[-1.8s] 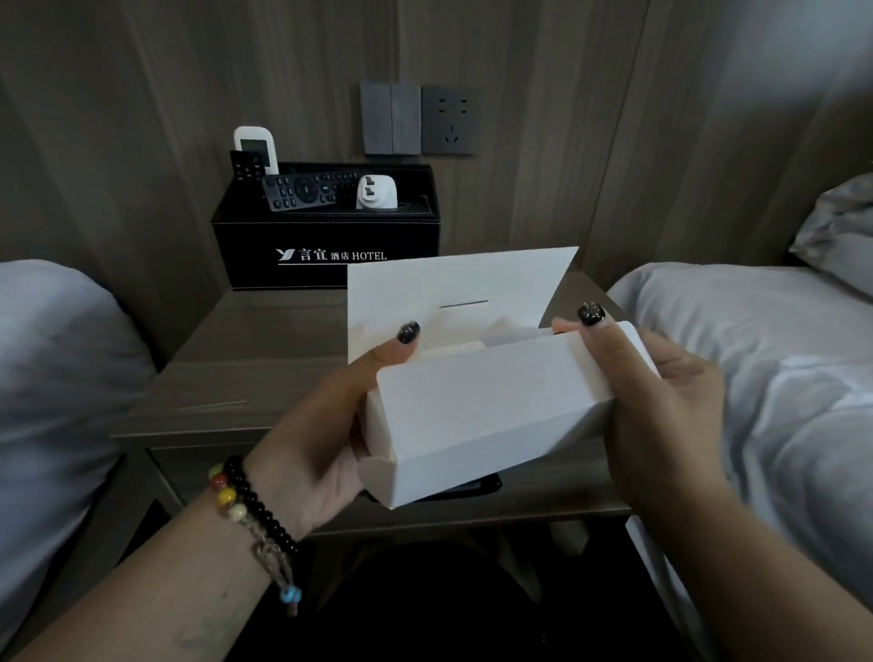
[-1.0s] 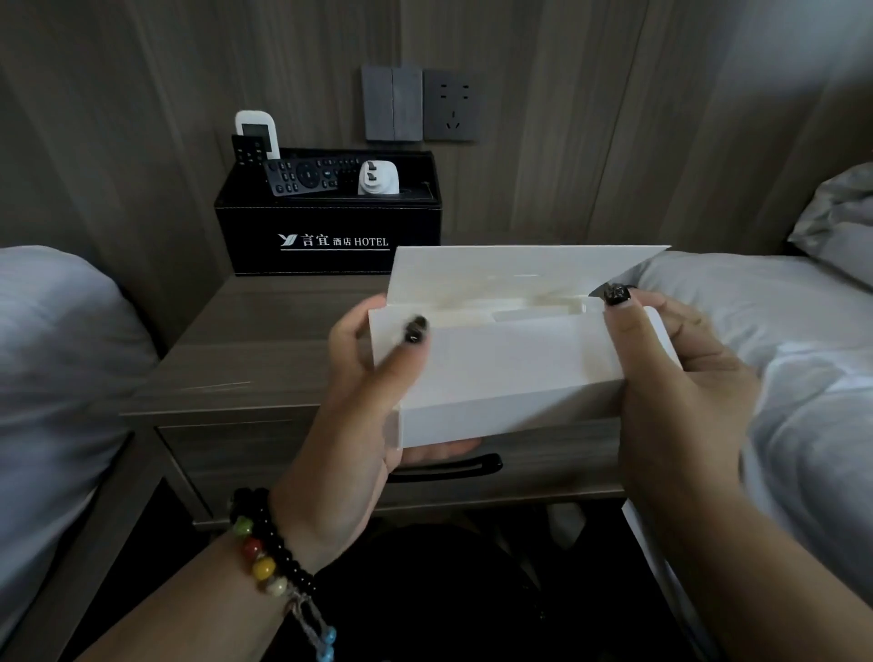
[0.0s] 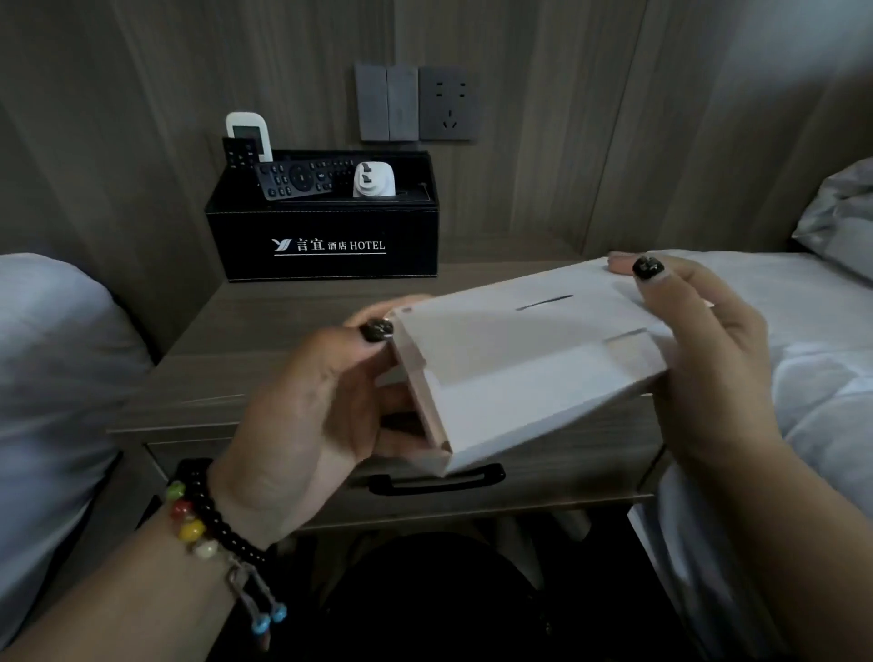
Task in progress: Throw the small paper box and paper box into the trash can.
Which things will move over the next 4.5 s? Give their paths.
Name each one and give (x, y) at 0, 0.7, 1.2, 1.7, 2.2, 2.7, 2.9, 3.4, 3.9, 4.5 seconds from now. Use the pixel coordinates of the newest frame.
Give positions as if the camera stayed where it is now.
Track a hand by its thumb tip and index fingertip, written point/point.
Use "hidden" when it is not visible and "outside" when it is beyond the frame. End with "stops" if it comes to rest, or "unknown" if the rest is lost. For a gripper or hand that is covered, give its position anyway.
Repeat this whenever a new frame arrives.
white paper box: (532, 355) (476, 325) (477, 284) (480, 283) (467, 295) (509, 297) (515, 310) (509, 318) (489, 339) (560, 380)
left hand: (439, 403)/(469, 324) (427, 322)/(449, 268) (419, 318)/(427, 245) (465, 322)/(391, 207) (477, 335)/(394, 184) (510, 369)/(448, 181) (505, 386)/(449, 189) (519, 387)/(430, 206) (496, 411)/(431, 242) (541, 458)/(547, 316)
right hand: (640, 272)/(605, 273) (506, 335)/(553, 243) (501, 341)/(558, 206) (528, 341)/(535, 238) (502, 312)/(499, 252) (536, 306)/(525, 250) (522, 305)/(527, 267) (524, 296)/(531, 235) (482, 345)/(517, 278) (555, 290)/(511, 260)

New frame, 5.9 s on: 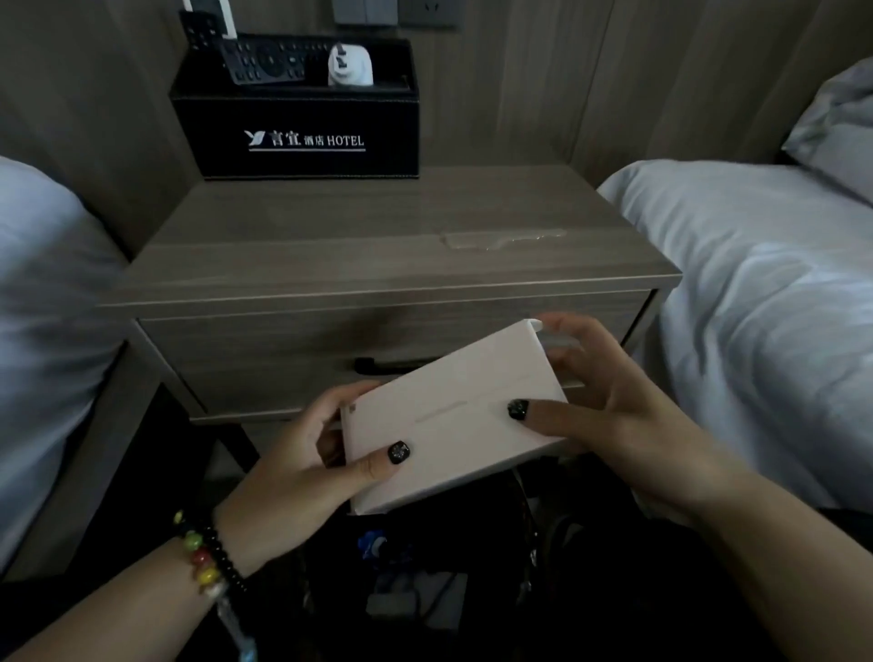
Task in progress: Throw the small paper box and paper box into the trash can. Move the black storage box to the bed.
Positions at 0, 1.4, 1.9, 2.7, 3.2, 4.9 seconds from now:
white paper box: (454, 416) (375, 502) (375, 502) hidden hidden hidden
black hotel storage box: (299, 113) (299, 113) (299, 113) (299, 113) (295, 104) (268, 163)
left hand: (407, 473)/(392, 386) (361, 465)/(369, 431) (343, 236)/(352, 196) (276, 169)/(248, 117) (287, 176)/(263, 128) (152, 155)/(179, 160)
right hand: (511, 424)/(522, 328) (438, 517)/(455, 515) (444, 342)/(420, 319) (319, 34)/outside (298, 74)/(344, 41) (387, 76)/(426, 83)

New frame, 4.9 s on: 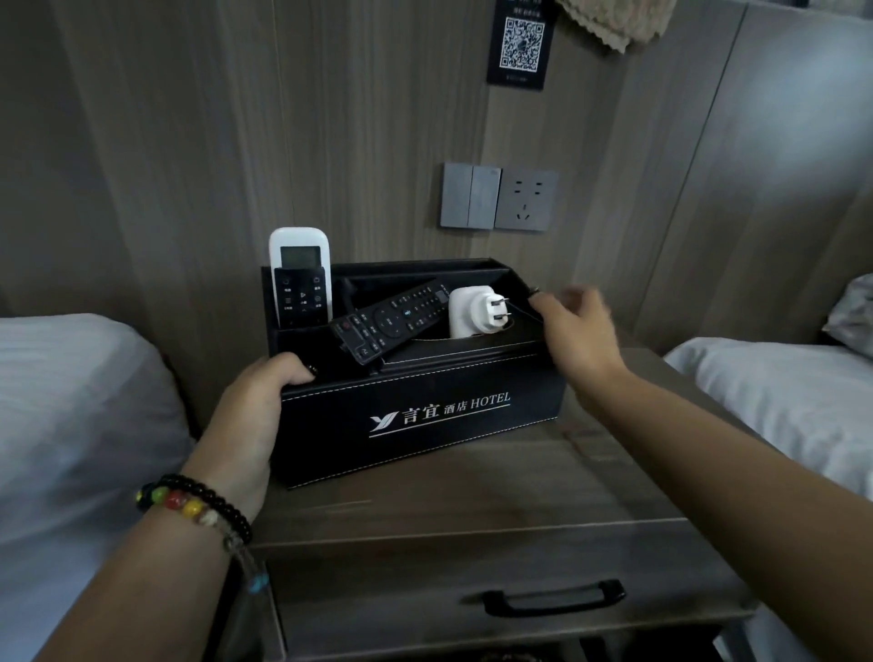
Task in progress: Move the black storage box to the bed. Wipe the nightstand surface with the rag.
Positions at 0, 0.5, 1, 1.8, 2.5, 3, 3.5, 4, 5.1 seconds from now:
black hotel storage box: (416, 375) (404, 350) (602, 378) outside outside outside stops
beige rag: (617, 19) (617, 19) (617, 19) (617, 19) (617, 19) (617, 19) (617, 19) (617, 19) outside
right hand: (525, 296)/(546, 295) (523, 275)/(525, 288) (818, 290)/(768, 310) outside outside outside (843, 386)/(844, 348) (650, 112)/(655, 83) outside

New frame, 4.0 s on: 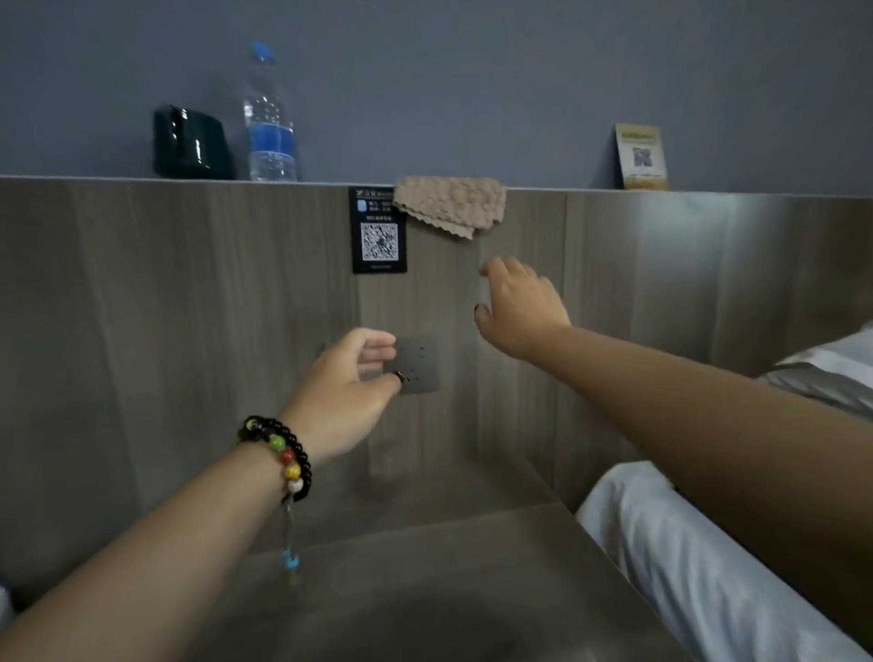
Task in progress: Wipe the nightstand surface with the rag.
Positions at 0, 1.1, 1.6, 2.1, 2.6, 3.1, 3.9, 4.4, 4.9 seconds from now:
beige rag: (452, 203) (465, 217) (532, 641) outside outside outside outside outside outside
left hand: (398, 375)/(402, 341) (361, 332)/(330, 287) (449, 603)/(419, 567) outside outside outside outside outside outside
right hand: (484, 304)/(488, 276) (461, 122)/(467, 152) (540, 496)/(516, 528) outside outside outside outside outside outside

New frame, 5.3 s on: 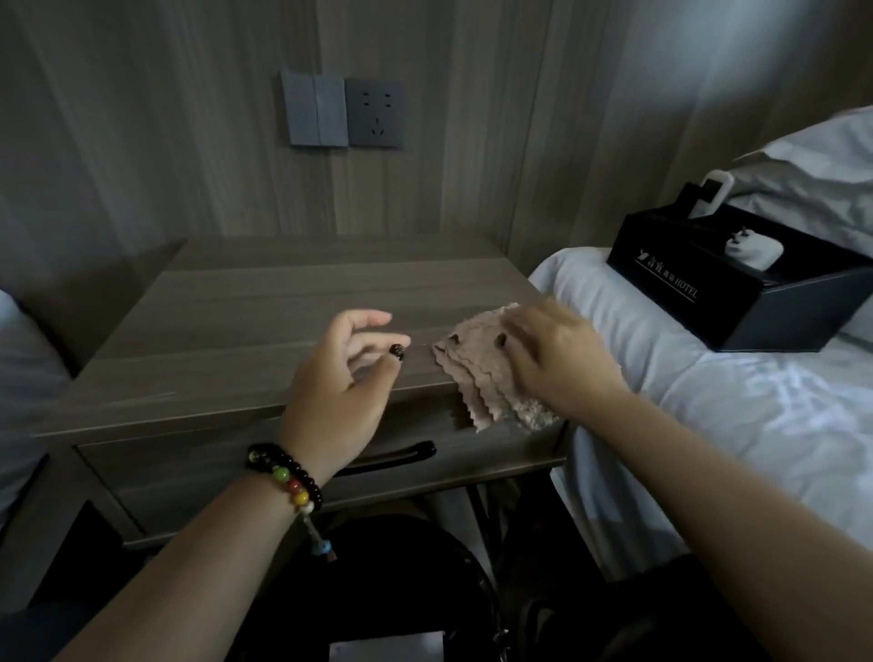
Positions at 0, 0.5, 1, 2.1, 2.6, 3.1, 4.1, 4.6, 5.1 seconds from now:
beige rag: (502, 366) (507, 350) (476, 288) (461, 282) (507, 353) (397, 373) (208, 326) (216, 262) (270, 266)
left hand: (397, 345)/(395, 319) (359, 349)/(351, 326) (360, 328)/(361, 316) (349, 323)/(351, 331) (323, 332)/(327, 310) (135, 348)/(142, 324) (52, 299)/(104, 326) (114, 327)/(89, 290) (107, 332)/(96, 295)
right hand: (512, 336)/(511, 327) (459, 335)/(478, 296) (444, 278)/(460, 259) (445, 263)/(452, 285) (488, 313)/(497, 350) (355, 355)/(366, 358) (151, 307)/(171, 289) (183, 252)/(203, 250) (230, 252)/(261, 251)

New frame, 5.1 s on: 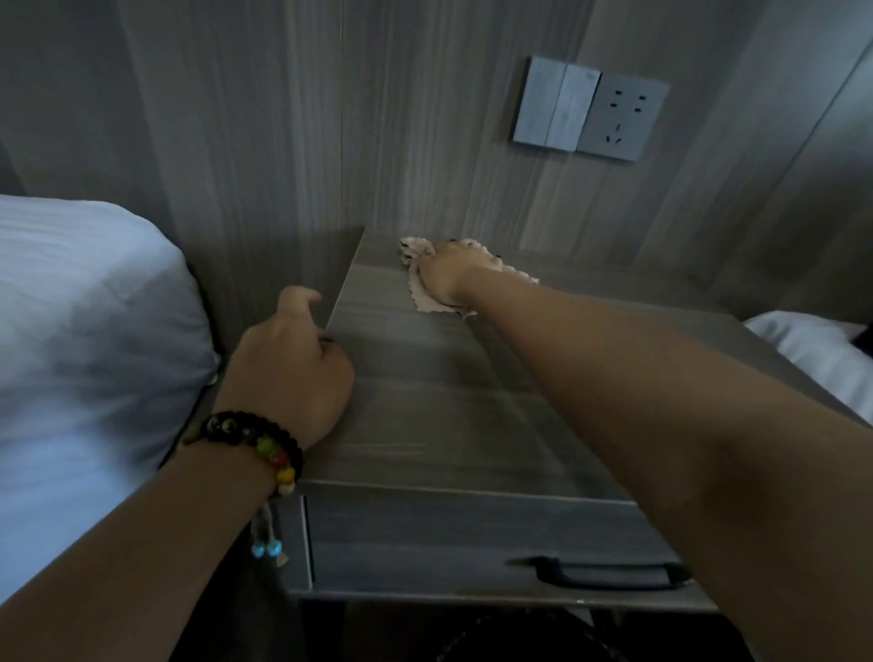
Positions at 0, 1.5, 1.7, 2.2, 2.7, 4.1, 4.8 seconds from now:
beige rag: (457, 276) (676, 394) (543, 379) (726, 389) (516, 346) (700, 329) (641, 298)
left hand: (323, 336)/(314, 288) (507, 358)/(499, 309) (477, 337)/(469, 285) (488, 372)/(468, 294) (428, 339)/(412, 280) (491, 376)/(482, 346) (475, 382)/(446, 341)
right hand: (427, 254)/(446, 256) (642, 369)/(646, 356) (502, 356)/(519, 327) (688, 352)/(679, 346) (475, 344)/(483, 322) (665, 304)/(655, 305) (613, 280)/(609, 277)

